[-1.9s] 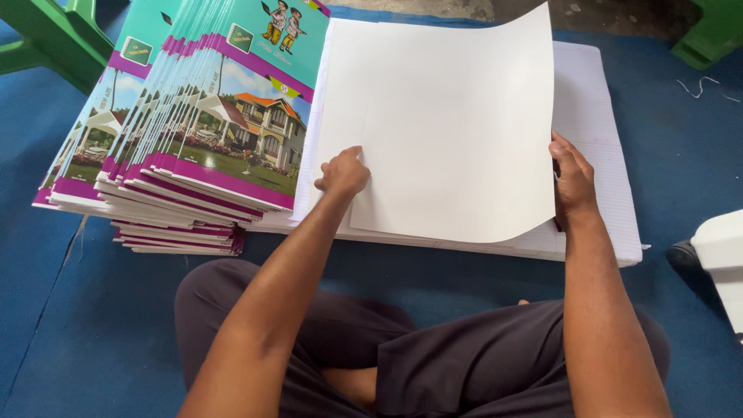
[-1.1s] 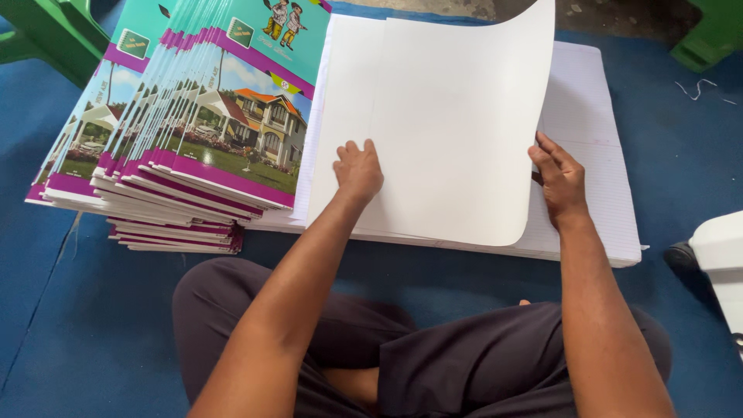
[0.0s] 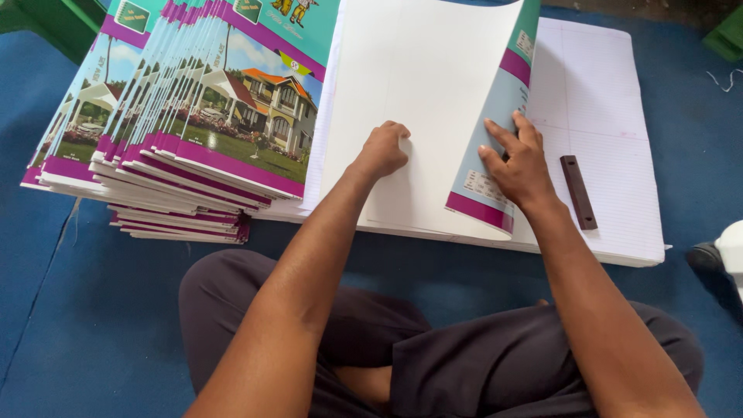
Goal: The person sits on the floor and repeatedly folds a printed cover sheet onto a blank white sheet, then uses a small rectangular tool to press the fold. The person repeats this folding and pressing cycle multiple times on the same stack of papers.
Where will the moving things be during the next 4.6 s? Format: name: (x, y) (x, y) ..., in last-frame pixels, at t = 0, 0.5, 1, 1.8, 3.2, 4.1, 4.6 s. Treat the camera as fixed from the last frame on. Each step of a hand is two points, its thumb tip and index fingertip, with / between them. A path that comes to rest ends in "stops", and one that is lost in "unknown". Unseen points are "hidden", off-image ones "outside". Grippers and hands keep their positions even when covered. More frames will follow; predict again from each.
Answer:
left hand: (394, 152)/(407, 137) (412, 129)/(408, 136) (421, 122)/(416, 135) (410, 127)/(410, 135) (384, 131)/(381, 125) (384, 127)/(383, 122) (417, 146)/(410, 133)
right hand: (481, 149)/(486, 124) (448, 154)/(453, 127) (423, 158)/(427, 133) (460, 90)/(480, 57) (438, 111)/(460, 77) (433, 112)/(455, 80) (449, 98)/(453, 82)

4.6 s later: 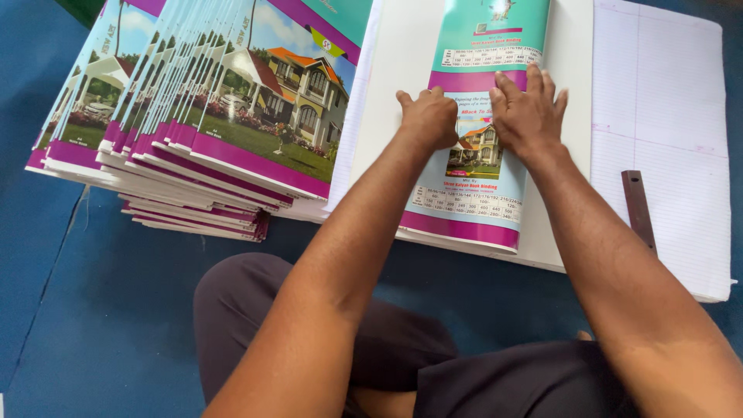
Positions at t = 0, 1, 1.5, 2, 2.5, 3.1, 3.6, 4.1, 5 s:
dark brown rectangular pressing tool: (639, 212) (639, 212) (639, 212) (639, 212) (639, 212) (637, 216) (615, 158) (534, 142) (542, 48)
left hand: (450, 141)/(444, 126) (441, 126)/(445, 110) (440, 129)/(444, 110) (441, 128)/(446, 105) (442, 128)/(445, 102) (438, 124)/(441, 101) (436, 124)/(442, 101) (438, 126)/(444, 102) (445, 130)/(446, 109)
right hand: (493, 91)/(499, 71) (482, 112)/(503, 82) (479, 115)/(504, 84) (483, 116)/(506, 80) (581, 140)/(603, 125) (613, 222)/(631, 196) (591, 175)/(587, 137) (531, 166)/(506, 149) (530, 72)/(528, 73)

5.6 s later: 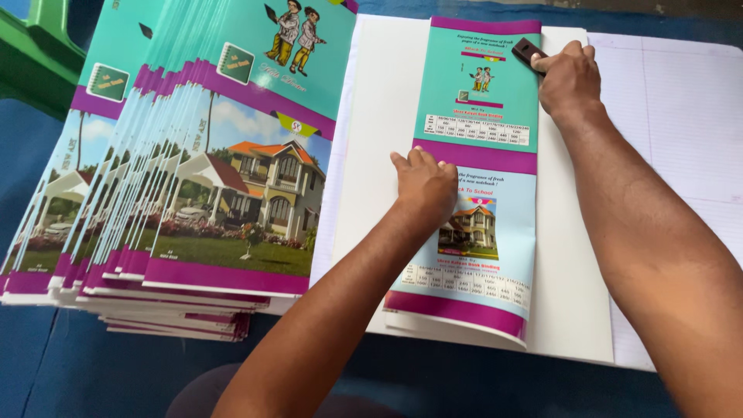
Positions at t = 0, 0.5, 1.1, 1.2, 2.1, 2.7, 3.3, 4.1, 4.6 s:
printed teal and purple cover sheet: (474, 165) (474, 170) (475, 164) (473, 163) (469, 144) (466, 142) (464, 146) (461, 146) (458, 151)
dark brown rectangular pressing tool: (536, 58) (537, 36) (526, 74) (525, 85) (520, 188) (514, 251) (506, 303) (514, 313) (630, 247)
left hand: (445, 191)/(441, 165) (443, 198)/(440, 172) (445, 191)/(441, 170) (442, 189)/(440, 163) (431, 167)/(437, 145) (432, 170)/(435, 142) (430, 171)/(432, 140) (453, 195)/(453, 181) (521, 238)/(496, 181)
right hand: (532, 64)/(532, 65) (537, 43)/(534, 37) (544, 88)/(522, 64) (540, 101)/(524, 78) (541, 198)/(511, 172) (536, 254)/(506, 232) (522, 306)/(497, 287) (535, 318)/(512, 284) (625, 261)/(634, 224)

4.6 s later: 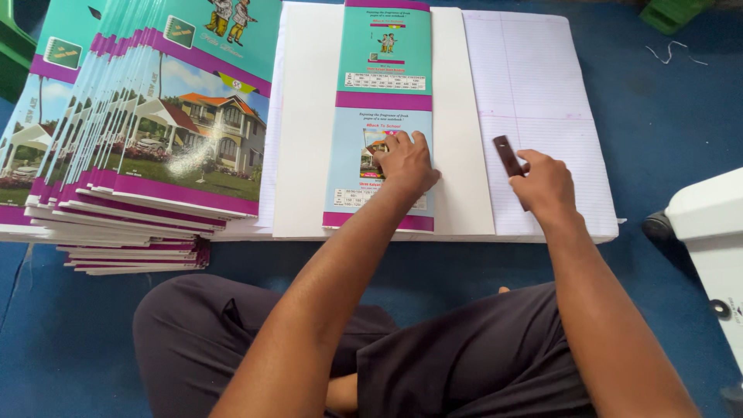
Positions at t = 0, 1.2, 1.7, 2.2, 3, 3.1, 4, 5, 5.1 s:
printed teal and purple cover sheet: (383, 114) (368, 103) (328, 120) (244, 98) (205, 102) stops
printed teal and purple cover sheet: (457, 123) (457, 123) (457, 123) (457, 123) (457, 123) (457, 123) (457, 123) (395, 119) (395, 119)
dark brown rectangular pressing tool: (512, 165) (504, 191) stops
left hand: (439, 176)/(415, 134) (417, 131)/(420, 130) (334, 80)/(338, 87) (219, 66)/(229, 55) (162, 93)/(165, 79) (165, 93)/(160, 78) (305, 166)/(296, 164) (317, 170)/(296, 152) (317, 170)/(295, 151)
right hand: (516, 183)/(520, 154) (460, 184)/(488, 198) (466, 178)/(487, 189) (468, 179)/(493, 191) (475, 185)/(503, 197) (476, 185)/(504, 194) (473, 187)/(509, 177) (494, 162)/(508, 154) (495, 164)/(507, 153)

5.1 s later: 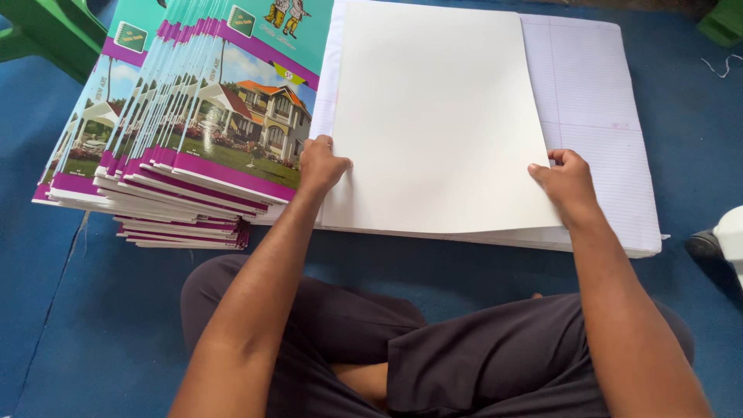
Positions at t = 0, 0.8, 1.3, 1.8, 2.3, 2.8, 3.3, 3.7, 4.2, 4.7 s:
printed teal and purple cover sheet: (437, 118) (443, 116) (451, 117) (457, 121) (444, 117) (445, 118) (451, 114) (440, 111) (438, 111) (435, 117)
left hand: (351, 164)/(330, 145) (347, 144)/(334, 135) (353, 153)/(344, 141) (364, 152)/(366, 141) (373, 148)/(374, 147) (395, 151)/(398, 136) (413, 119)/(405, 134) (409, 130)/(404, 140) (399, 129)/(398, 143) (388, 140)/(370, 127)
right hand: (532, 170)/(545, 160) (557, 160)/(562, 149) (567, 161)/(572, 150) (567, 139)/(567, 133) (517, 140)/(537, 121) (464, 161)/(469, 134) (421, 173)/(425, 143) (412, 160)/(421, 125) (443, 117)/(464, 77) (436, 123)/(456, 85)

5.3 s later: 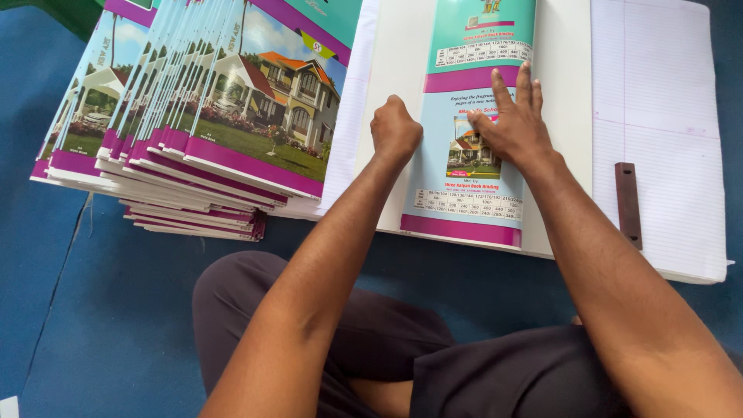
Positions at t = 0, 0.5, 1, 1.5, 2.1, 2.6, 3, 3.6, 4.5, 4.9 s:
dark brown rectangular pressing tool: (628, 204) (628, 204) (628, 204) (628, 204) (628, 204) (628, 204) (628, 204) (628, 204) (626, 207) (633, 168)
left hand: (406, 125)/(401, 116) (408, 126)/(401, 116) (426, 126)/(430, 125) (427, 131)/(437, 118) (429, 125)/(436, 108) (435, 122)/(435, 103) (439, 147)/(434, 114) (435, 154)/(435, 91) (426, 149)/(445, 95) (428, 149)/(447, 95)
right hand: (470, 115)/(497, 72) (465, 116)/(494, 74) (465, 117)/(491, 77) (481, 100)/(503, 61) (479, 111)/(502, 73) (475, 112)/(510, 79) (484, 105)/(509, 79) (561, 113)/(575, 100) (598, 204)/(619, 207) (605, 167)/(615, 158)

